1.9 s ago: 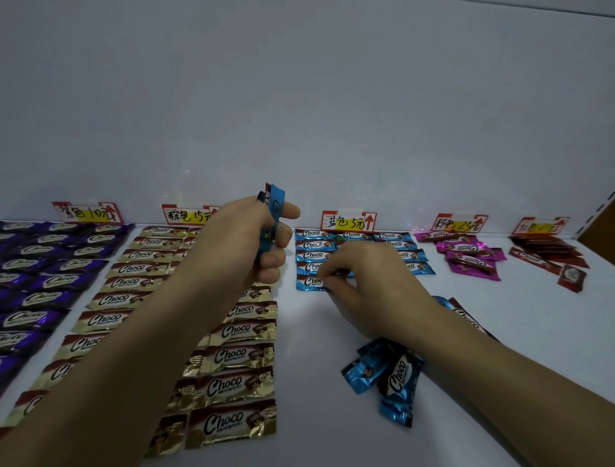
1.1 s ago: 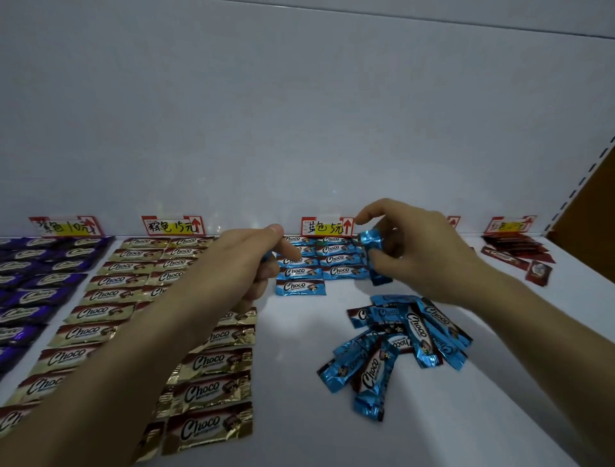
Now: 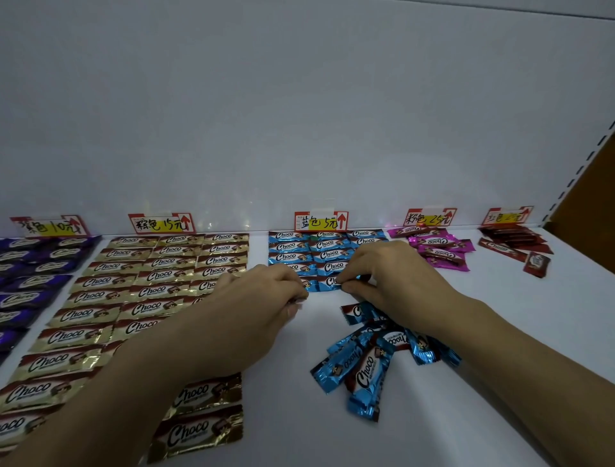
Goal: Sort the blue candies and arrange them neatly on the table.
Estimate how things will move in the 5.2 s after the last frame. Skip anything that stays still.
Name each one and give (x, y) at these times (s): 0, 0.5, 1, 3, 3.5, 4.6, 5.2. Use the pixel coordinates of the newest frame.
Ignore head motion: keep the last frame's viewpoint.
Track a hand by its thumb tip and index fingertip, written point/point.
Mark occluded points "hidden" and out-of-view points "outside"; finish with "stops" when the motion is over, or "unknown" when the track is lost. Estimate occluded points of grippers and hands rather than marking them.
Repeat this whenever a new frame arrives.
blue Choco candy: (284, 257) (300, 275) (397, 243) (383, 278) (395, 279) stops
bunch of blue Choco candies: (379, 352) (379, 352) (379, 352) (404, 349) (449, 350) (487, 352) (447, 311)
blue Choco candy: hidden hidden hidden (462, 336) (462, 336) (488, 341) (457, 294)
left hand: (298, 297)/(316, 289) (313, 294)/(328, 225) (328, 326)/(351, 301) (362, 335)/(381, 286) (482, 352)/(409, 281) (459, 328)/(436, 292) (437, 294)/(407, 265)
right hand: (338, 280)/(326, 273) (325, 270)/(310, 244) (402, 235)/(388, 224) (392, 279)/(379, 275) (432, 238)/(418, 239) (473, 320)/(470, 314) (450, 299)/(464, 284)

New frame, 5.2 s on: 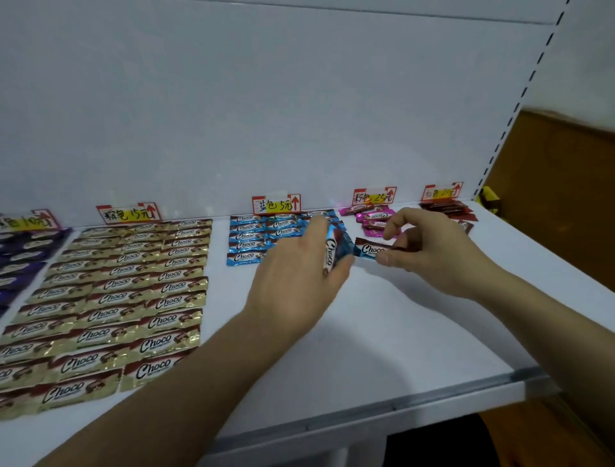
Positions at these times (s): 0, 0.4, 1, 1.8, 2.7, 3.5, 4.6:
bunch of blue Choco candies: (335, 246) (179, 167) (166, 194) (208, 234) (190, 218) (213, 228) (226, 233)
blue Choco candy: (379, 251) (250, 275) (249, 271) (239, 267) stops
blue Choco candy: hidden hidden hidden (263, 227) (295, 268) (288, 261) (288, 261)
left hand: (354, 248)/(332, 228) (186, 154)/(192, 165) (167, 178)/(170, 189) (241, 232)/(235, 236) (210, 205)/(212, 210) (240, 226)/(240, 218) (258, 231)/(259, 223)
right hand: (374, 256)/(384, 242) (261, 266)/(264, 267) (258, 273)/(245, 268) (274, 229)/(267, 229) (297, 274)/(294, 269) (287, 222)/(280, 210) (306, 225)/(302, 213)

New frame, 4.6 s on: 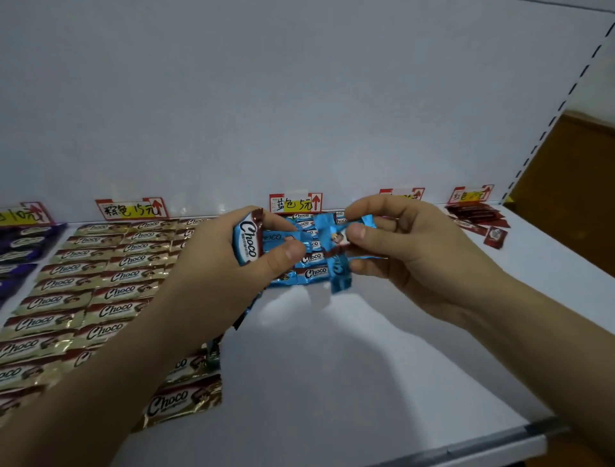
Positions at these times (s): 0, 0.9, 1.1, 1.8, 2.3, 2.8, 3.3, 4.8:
bunch of blue Choco candies: (259, 244) (253, 247) (250, 244) (248, 241) (229, 232) (201, 213) (194, 209) (214, 235)
blue Choco candy: (352, 234) (387, 269) (385, 276) (366, 268) stops
blue Choco candy: hidden (280, 292) (278, 289) (281, 286) (282, 271) (287, 309) (270, 299) (273, 294)
left hand: (301, 244)/(296, 232) (291, 243)/(282, 228) (288, 238)/(279, 224) (286, 238)/(278, 225) (273, 226)/(264, 222) (230, 196)/(230, 205) (223, 191)/(227, 200) (244, 223)/(252, 218)
right hand: (350, 235)/(344, 220) (380, 267)/(366, 255) (373, 279)/(377, 261) (371, 274)/(362, 260) (300, 260)/(300, 241) (287, 310)/(274, 310) (280, 320)/(259, 301) (345, 305)/(330, 293)

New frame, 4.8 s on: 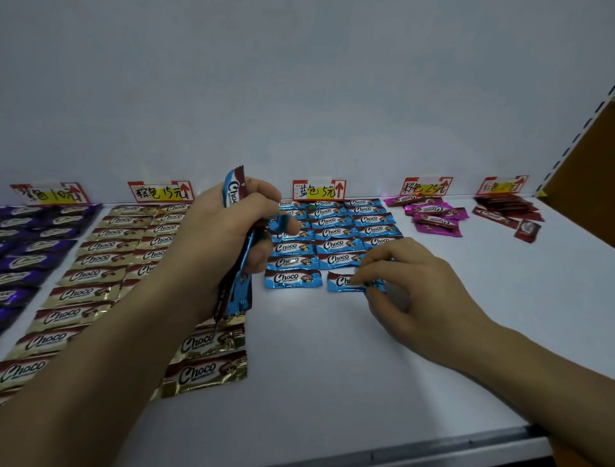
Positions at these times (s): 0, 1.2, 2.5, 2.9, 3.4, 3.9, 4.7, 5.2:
bunch of blue Choco candies: (242, 217) (236, 230) (272, 238) (267, 236) (266, 229) (217, 220) (218, 232) (261, 231)
blue Choco candy: hidden (256, 249) (412, 282) (402, 274) (402, 272) hidden hidden hidden
blue Choco candy: hidden hidden (296, 205) (292, 210) (300, 212) (322, 235) (288, 296) (294, 296)
left hand: (271, 205)/(279, 201) (228, 179)/(255, 199) (301, 205)/(303, 216) (295, 209)/(292, 216) (305, 215)/(302, 222) (246, 160)/(247, 192) (222, 196)/(235, 198) (321, 235)/(298, 198)
right hand: (367, 292)/(353, 279) (253, 241)/(255, 223) (415, 287)/(408, 281) (412, 285)/(399, 268) (412, 275)/(400, 258) (338, 240)/(327, 219) (307, 308)/(288, 291) (309, 206)/(298, 203)

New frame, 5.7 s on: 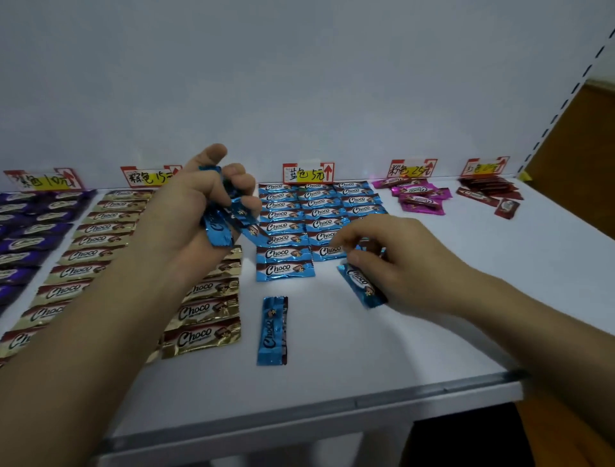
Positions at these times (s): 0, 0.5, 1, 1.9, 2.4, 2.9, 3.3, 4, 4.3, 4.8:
bunch of blue Choco candies: (224, 212) (229, 209) (233, 230) (258, 255) (249, 242) (241, 228) (210, 217) stops
blue Choco candy: (273, 330) (273, 330) (273, 330) (273, 330) (273, 330) (273, 330) (281, 326) (307, 346) (299, 339) (282, 294)
blue Choco candy: (361, 283) (344, 275) (335, 269) (340, 267) stops
blue Choco candy: hidden (227, 167) (247, 163) (394, 232) (397, 265) (392, 262) stops
left hand: (234, 208)/(234, 150) (238, 191)/(240, 141) (232, 173)/(243, 145) (289, 209)/(309, 181) unknown
right hand: (349, 251)/(337, 249) (342, 281)/(335, 278) (339, 276)/(327, 267) (399, 230)/(380, 222) (408, 278)/(395, 267) (357, 262)/(349, 248) (251, 351)/(257, 315) (322, 299)/(315, 311) (310, 335)/(295, 332) (290, 293)/(285, 289)

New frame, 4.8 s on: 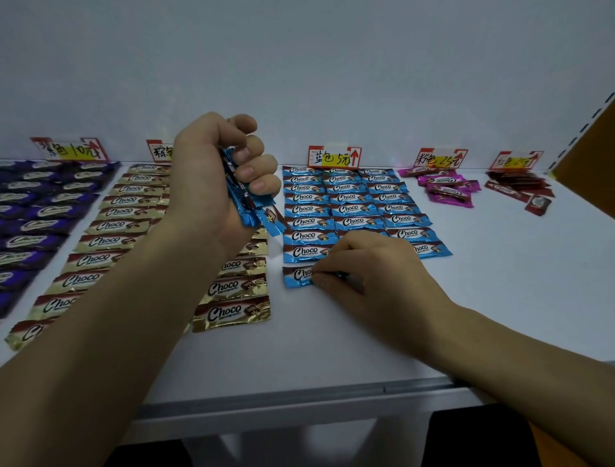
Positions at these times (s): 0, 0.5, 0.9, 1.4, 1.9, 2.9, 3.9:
bunch of blue Choco candies: (247, 195) (255, 203) (264, 212) (288, 204) (269, 212) hidden hidden
blue Choco candy: (309, 276) (305, 272) (322, 272) stops
blue Choco candy: hidden (282, 224) (309, 226) (392, 282) (374, 272) stops
blue Choco candy: hidden hidden hidden hidden (308, 157) (448, 274) (444, 270)
blue Choco candy: hidden hidden hidden hidden hidden (289, 256) (278, 213)
left hand: (244, 147)/(253, 132) (258, 148)/(263, 135) (256, 140)/(263, 124) (291, 202)/(293, 125) (297, 158)/(300, 125) (321, 166)/(342, 197) (238, 110)/(287, 147)
right hand: (319, 276)/(312, 271) (318, 265)/(316, 260) (326, 237)/(324, 220) (407, 276)/(407, 262) (390, 282)/(377, 268) (451, 262)/(449, 263) (388, 239)/(386, 236)

